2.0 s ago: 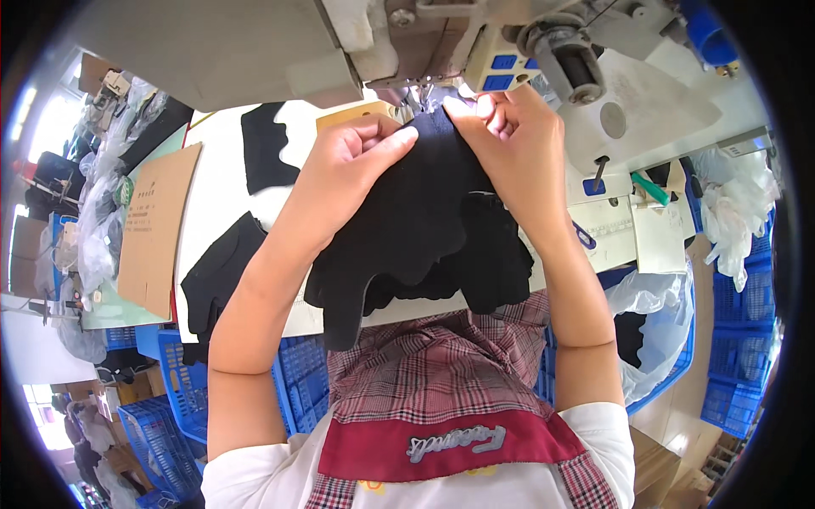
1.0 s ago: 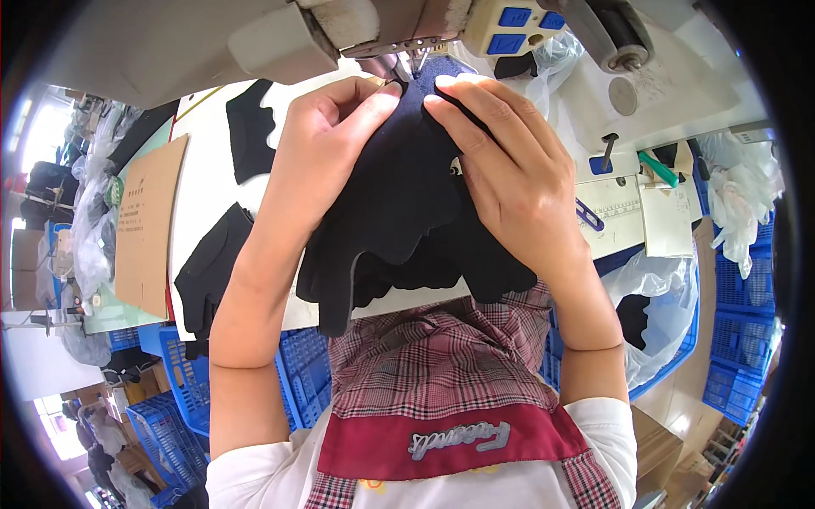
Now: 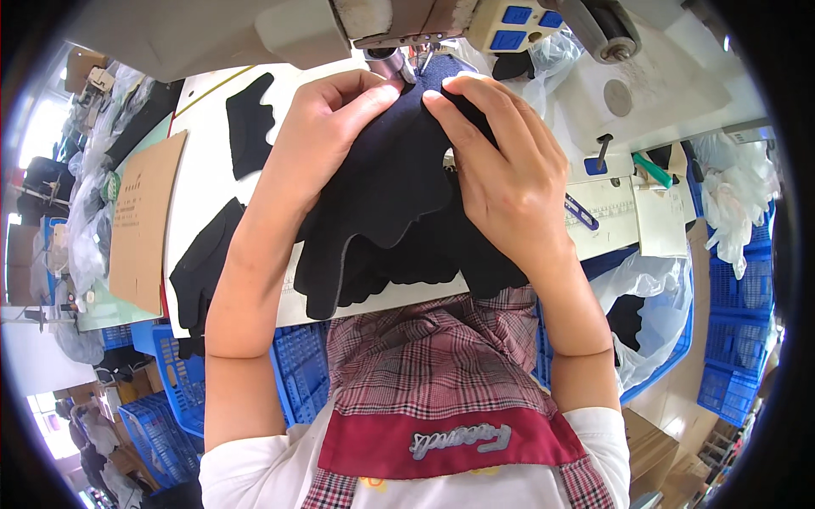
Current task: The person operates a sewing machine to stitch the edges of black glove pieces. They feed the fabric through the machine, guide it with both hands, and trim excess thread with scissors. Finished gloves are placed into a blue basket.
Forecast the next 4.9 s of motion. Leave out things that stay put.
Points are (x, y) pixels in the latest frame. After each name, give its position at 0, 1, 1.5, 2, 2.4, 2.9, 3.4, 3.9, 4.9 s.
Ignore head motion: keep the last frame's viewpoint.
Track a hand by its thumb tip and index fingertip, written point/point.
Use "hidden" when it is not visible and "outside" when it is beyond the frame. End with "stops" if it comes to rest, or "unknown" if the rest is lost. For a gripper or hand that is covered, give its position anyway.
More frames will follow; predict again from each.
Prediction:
black fabric piece: (388, 171) (390, 171) (393, 168) (402, 167) (403, 165) (423, 173) (433, 159) (428, 124) (430, 84)
left hand: (390, 91)/(396, 101) (383, 111)/(386, 115) (387, 105)/(390, 108) (394, 102)/(395, 105) (393, 99)/(396, 106) (345, 162)/(388, 122) (365, 157)/(407, 113) (362, 126)/(403, 87) (368, 112)/(384, 82)
right hand: (460, 140)/(445, 102) (456, 151)/(437, 109) (460, 144)/(440, 104) (466, 143)/(440, 99) (457, 158)/(433, 116) (474, 145)/(441, 103) (500, 223)/(470, 169) (467, 168)/(443, 114) (457, 145)/(438, 98)

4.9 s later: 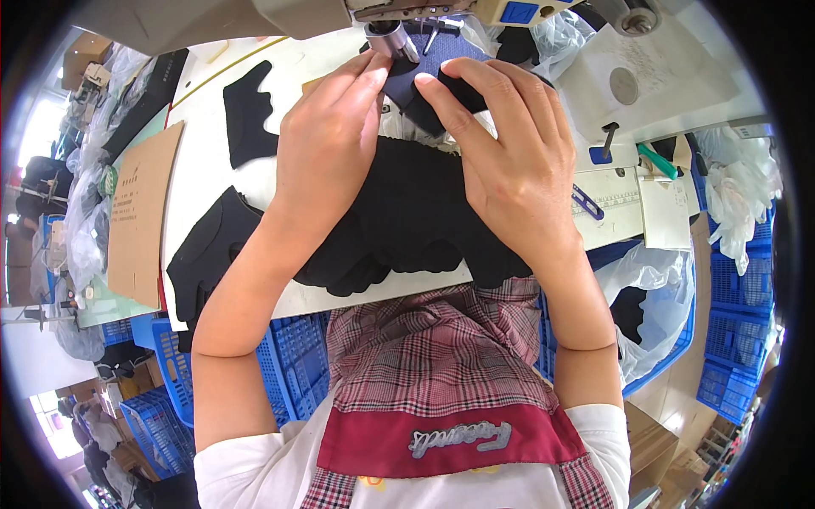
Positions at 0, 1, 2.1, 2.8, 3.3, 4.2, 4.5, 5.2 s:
black fabric piece: (433, 66) (447, 37) (362, 47) (176, 153) (250, 288) (450, 299) stops
left hand: (369, 96)/(385, 65) (376, 91)/(369, 93) (345, 46)/(374, 75) (143, 204)/(152, 178) (216, 310)/(210, 266) (429, 299)/(423, 291) (431, 282)/(426, 277) (441, 251)/(450, 249)
right hand: (460, 129)/(442, 80) (465, 107)/(455, 72) (466, 105)/(453, 68) (522, 134)/(508, 107) (547, 194)/(537, 168) (496, 226)/(496, 226) (492, 213)/(489, 218) (577, 191)/(583, 176)

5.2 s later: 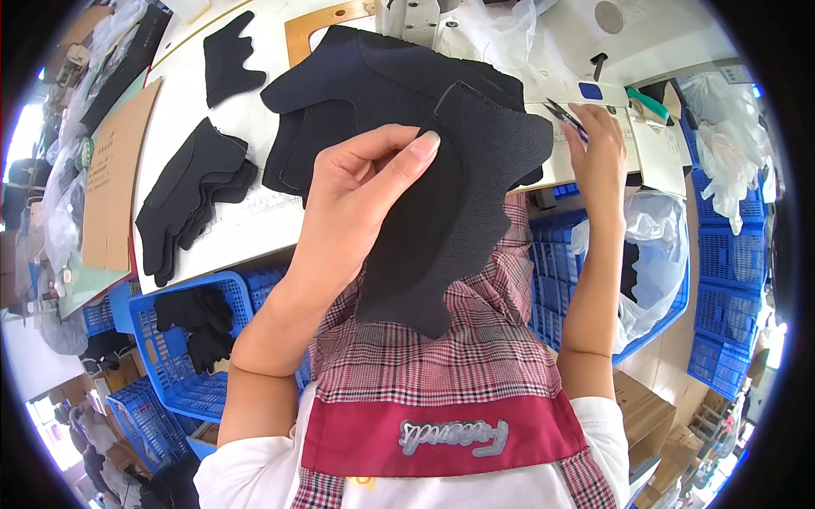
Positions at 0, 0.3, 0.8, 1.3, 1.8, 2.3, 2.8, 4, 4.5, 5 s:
black fabric piece: (448, 204) (453, 196) (464, 202) (498, 157) (519, 175) (530, 167) (532, 166) (535, 166) (539, 158) (542, 160)
purple thread snips: (570, 121) (564, 118) (590, 120) (552, 198) (558, 224) (561, 223) (569, 222) (564, 208) (569, 211) (572, 213)
left hand: (428, 143)/(438, 150) (428, 142)/(438, 143) (443, 144)/(449, 152) (466, 168)/(460, 153) (496, 202)/(488, 197) (500, 191)/(507, 202) (503, 193)/(509, 194) (505, 188)/(514, 191) (505, 178)/(518, 186) (509, 179)/(521, 187)
right hand: (567, 122)/(572, 108) (563, 127)/(566, 114) (593, 123)/(591, 116) (524, 198)/(555, 160) (530, 229)/(559, 200) (527, 223)/(556, 197) (535, 221)/(563, 196) (531, 204)/(550, 188) (535, 210)/(559, 192) (538, 211)/(561, 192)

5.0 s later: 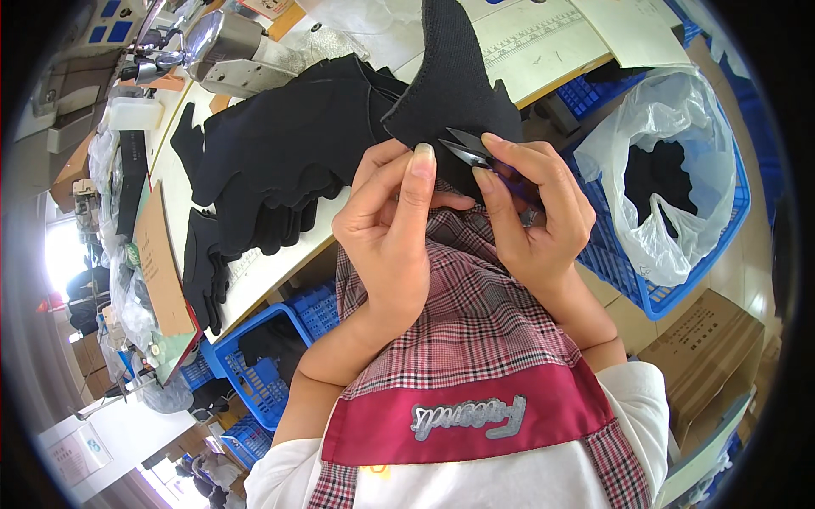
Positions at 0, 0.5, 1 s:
black fabric piece: (452, 115) (467, 114) (530, 165)
purple thread snips: (497, 163) (509, 156) (599, 106)
left hand: (416, 157)/(445, 153) (444, 155)/(460, 150) (491, 139)/(496, 149)
right hand: (482, 169)/(491, 138) (497, 163)/(507, 133) (529, 113)/(547, 59)

